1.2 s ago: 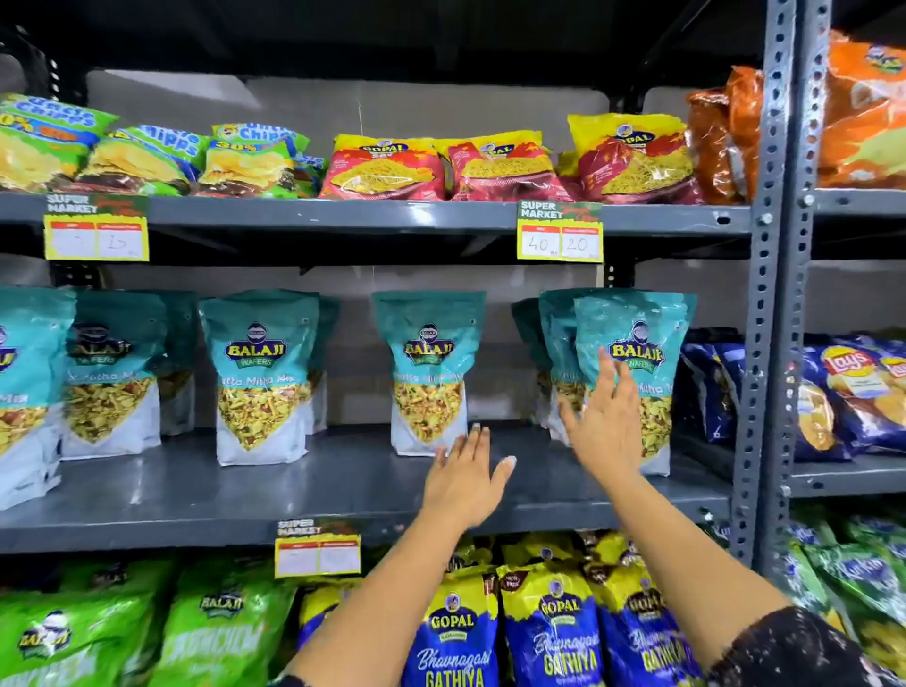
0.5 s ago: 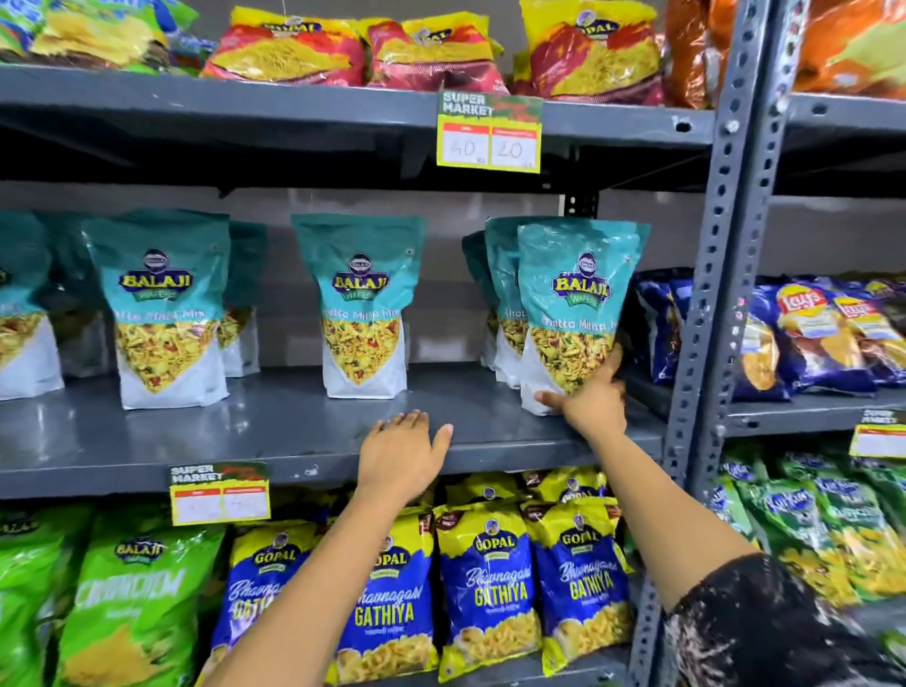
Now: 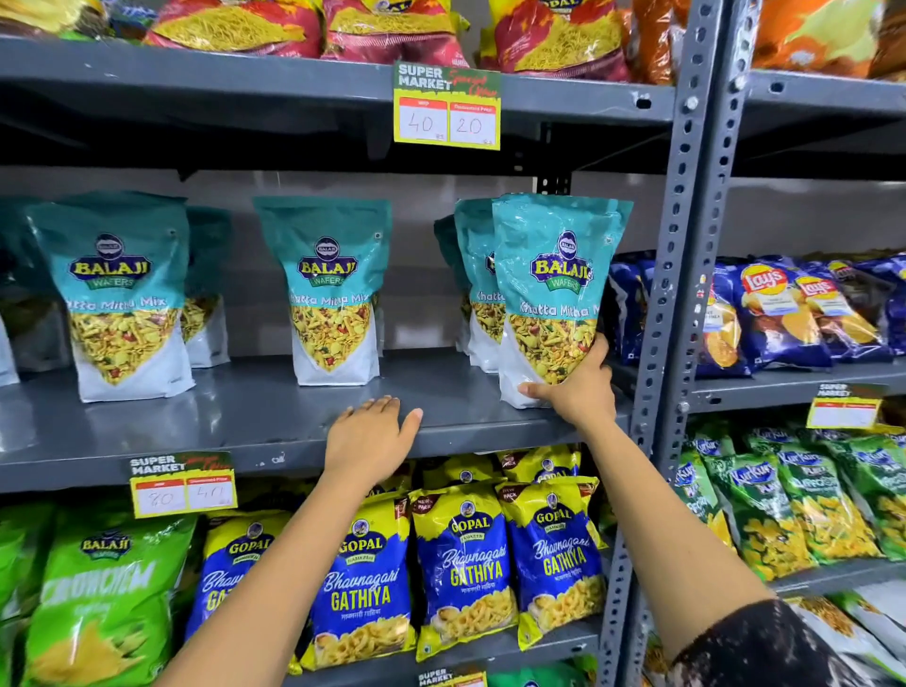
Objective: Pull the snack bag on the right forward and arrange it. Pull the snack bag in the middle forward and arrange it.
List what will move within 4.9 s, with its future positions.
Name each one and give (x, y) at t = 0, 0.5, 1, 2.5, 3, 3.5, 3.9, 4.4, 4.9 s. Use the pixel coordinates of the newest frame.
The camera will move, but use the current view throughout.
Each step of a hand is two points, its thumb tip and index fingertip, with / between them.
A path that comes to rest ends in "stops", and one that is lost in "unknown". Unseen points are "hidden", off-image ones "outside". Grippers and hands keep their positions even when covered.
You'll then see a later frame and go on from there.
teal Balaji snack bag: (328, 289) (328, 289) (312, 284) (316, 298) (299, 304) stops
left hand: (415, 411)/(394, 397) (397, 407)/(378, 391) (240, 408)/(228, 391) (229, 409)/(223, 393) stops
right hand: (523, 388)/(600, 337) (494, 369)/(582, 325) (278, 375)/(322, 303) (296, 384)/(329, 309) (281, 406)/(318, 317) (268, 408)/(309, 322) (272, 398)/(296, 327) (285, 390)/(305, 322) (288, 391)/(301, 324)

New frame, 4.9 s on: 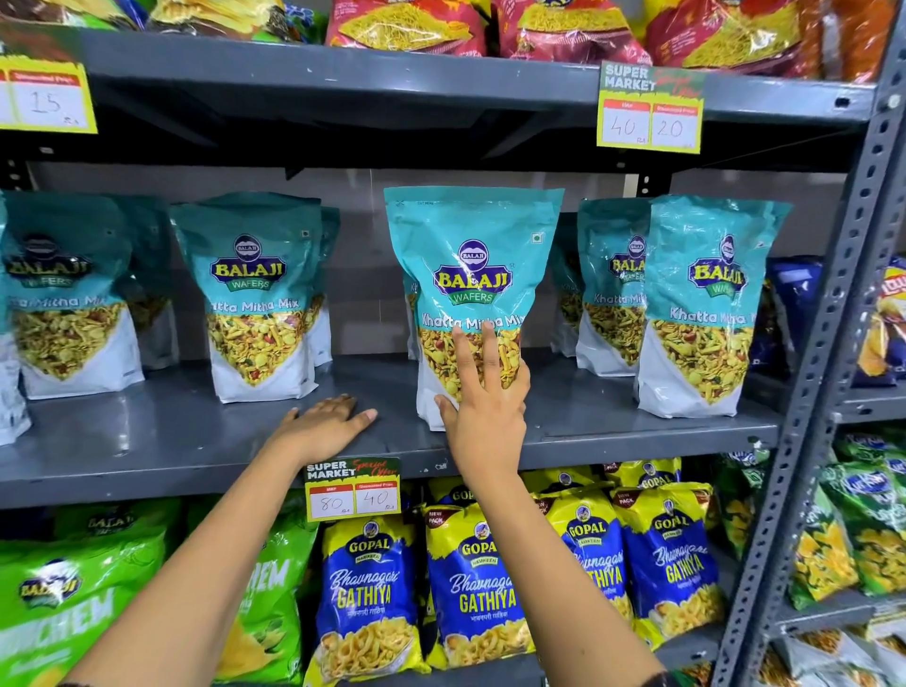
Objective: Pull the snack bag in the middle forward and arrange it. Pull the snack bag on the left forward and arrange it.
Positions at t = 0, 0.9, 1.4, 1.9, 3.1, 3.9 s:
teal Balaji snack bag: (471, 306) (419, 309) stops
teal Balaji snack bag: (253, 299) (253, 299) (253, 299) (263, 296) (265, 301) (224, 315)
left hand: (374, 411)/(355, 396) (181, 433)/(179, 410) (112, 449)/(125, 451) (116, 455)/(127, 457) (117, 452)/(140, 445) (116, 443)/(131, 424)
right hand: (442, 397)/(464, 330) (225, 383)/(260, 312) (198, 365)/(240, 296) (242, 364)/(244, 314) (233, 377)/(258, 312) (198, 399)/(223, 323)

